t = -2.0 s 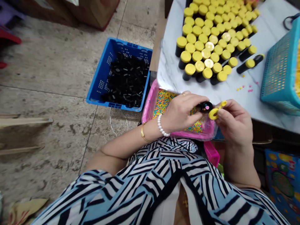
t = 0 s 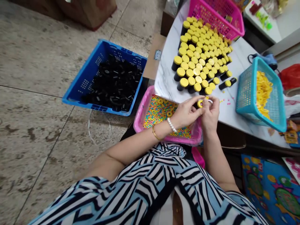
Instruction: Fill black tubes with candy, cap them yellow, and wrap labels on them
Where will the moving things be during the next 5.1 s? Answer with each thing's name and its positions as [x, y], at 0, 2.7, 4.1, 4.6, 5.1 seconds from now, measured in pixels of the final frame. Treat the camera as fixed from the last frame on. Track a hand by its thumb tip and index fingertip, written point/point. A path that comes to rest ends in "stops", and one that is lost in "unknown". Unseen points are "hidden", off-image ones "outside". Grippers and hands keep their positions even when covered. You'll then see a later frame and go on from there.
black tube: [197, 104] [173, 83] stops
yellow flip cap: [201, 103] [176, 78] stops
black tube: hidden [174, 115] [171, 130] [165, 125] [163, 124]
left hand: [203, 106]/[205, 97] [170, 119]/[173, 114] [168, 130]/[172, 131] [161, 126]/[167, 125] [161, 125]/[165, 123]
right hand: [205, 97]/[207, 98] [178, 118]/[177, 109] [186, 125]/[184, 121] [187, 125]/[185, 121] [185, 123]/[184, 120]

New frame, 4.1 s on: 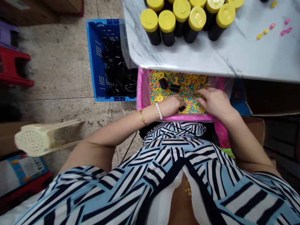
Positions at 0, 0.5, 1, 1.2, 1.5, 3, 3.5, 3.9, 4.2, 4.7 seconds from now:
black tube: [181, 107] [173, 104] [172, 102] [173, 103] [173, 99] [186, 65] [188, 64] [189, 67] [187, 62] [191, 58]
yellow flip cap: hidden hidden hidden hidden hidden [188, 56] [192, 57] [190, 59] [192, 55] [196, 47]
left hand: [178, 108]/[184, 108] [168, 105]/[175, 103] [168, 105]/[173, 101] [170, 106]/[175, 101] [172, 105]/[175, 97] [192, 64]/[192, 48] [193, 67]/[194, 45] [193, 67]/[195, 48] [190, 69]/[192, 52] [165, 77]/[166, 58]
right hand: [198, 98]/[196, 93] [200, 98]/[198, 93] [196, 96]/[195, 92] [187, 90]/[185, 87] [171, 86]/[173, 84] [189, 45]/[198, 49] [214, 39]/[201, 48] [180, 45]/[198, 51] [188, 48]/[196, 52] [188, 40]/[201, 43]

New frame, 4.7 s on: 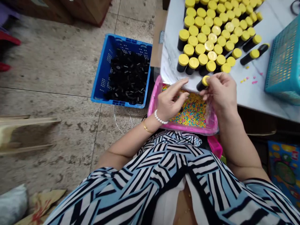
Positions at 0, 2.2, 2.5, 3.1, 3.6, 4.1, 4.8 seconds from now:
black tube: [202, 86] [194, 75] stops
yellow flip cap: [207, 81] [199, 70] stops
yellow flip cap: hidden hidden [203, 113] [215, 84] [215, 83] [216, 85] [215, 82]
left hand: [184, 94]/[186, 83] [211, 94]/[217, 84] [209, 94]/[213, 84] [209, 94]/[212, 84] [209, 93]/[213, 83] [209, 92]/[217, 82] [215, 90]/[217, 80]

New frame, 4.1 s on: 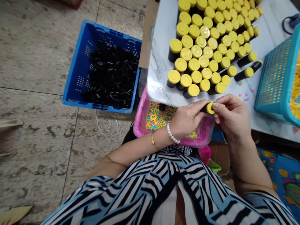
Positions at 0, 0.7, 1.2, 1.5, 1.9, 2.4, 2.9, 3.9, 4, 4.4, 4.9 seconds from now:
black tube: [205, 109] [204, 107] [205, 108] [206, 109] [206, 105] [209, 111] [207, 107] [213, 108] [211, 103] [206, 96] [206, 96]
yellow flip cap: [211, 108] [210, 105] [211, 106] [210, 106] [212, 105] [213, 110] [213, 105] [222, 106] [220, 101] [213, 93] [213, 93]
black tube: [162, 107] [162, 107] [162, 107] [162, 107] [162, 107] [162, 107] [162, 107] [162, 107] [162, 107] [170, 117] [177, 127]
left hand: [203, 112]/[213, 103] [209, 111]/[213, 100] [211, 111]/[214, 101] [213, 106]/[216, 101] [208, 112]/[214, 98] [212, 111]/[221, 101] [210, 111]/[215, 98] [201, 121]/[208, 112] [195, 128]/[202, 120] [168, 109]/[165, 102] [175, 123]/[171, 117]
right hand: [211, 104]/[216, 105] [212, 103]/[214, 102] [212, 104]/[216, 103] [213, 103]/[216, 104] [214, 104]/[214, 104] [211, 104]/[216, 103] [226, 104]/[220, 103] [220, 101]/[223, 103] [217, 101]/[224, 102] [219, 111]/[221, 110] [204, 126]/[204, 127]

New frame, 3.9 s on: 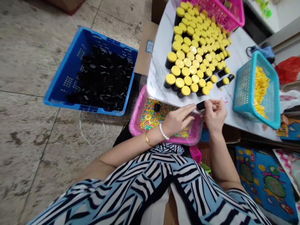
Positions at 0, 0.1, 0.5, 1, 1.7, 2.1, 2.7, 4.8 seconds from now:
black tube: [201, 106] [200, 102] [195, 95] stops
yellow flip cap: [208, 103] [206, 99] [201, 92] stops
black tube: [157, 108] [157, 108] [164, 117] [171, 126] [176, 127] [175, 130] [178, 126] hidden
left hand: [192, 117]/[197, 108] [187, 123]/[193, 115] [162, 110]/[160, 103] [168, 122]/[165, 117] [176, 129]/[173, 130] [172, 131]/[176, 128] [178, 130]/[181, 122] [213, 105]/[214, 111]
right hand: [206, 99]/[209, 102] [204, 99]/[209, 101] [206, 107]/[208, 107] [194, 123]/[195, 124] [187, 110]/[186, 108] [181, 107]/[181, 100] [187, 125]/[185, 122] [208, 109]/[217, 112]

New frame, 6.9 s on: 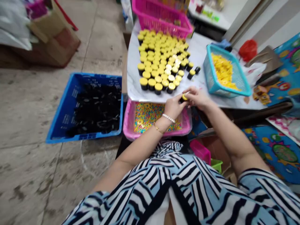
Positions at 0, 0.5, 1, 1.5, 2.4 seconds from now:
black tube: [182, 99] [173, 127] [165, 113] [181, 86] [181, 86]
yellow flip cap: [185, 97] [176, 123] [168, 111] [183, 82] [183, 82]
pink tray of candy: [157, 118] [157, 118] [157, 121] [159, 121] [181, 133]
left hand: [186, 101]/[186, 94] [156, 136]/[157, 127] [131, 125]/[129, 121] [135, 131]/[135, 128] [158, 133]/[158, 133]
right hand: [182, 95]/[183, 92] [172, 125]/[175, 125] [168, 115]/[168, 111] [185, 95]/[187, 89] [207, 143]/[203, 137]

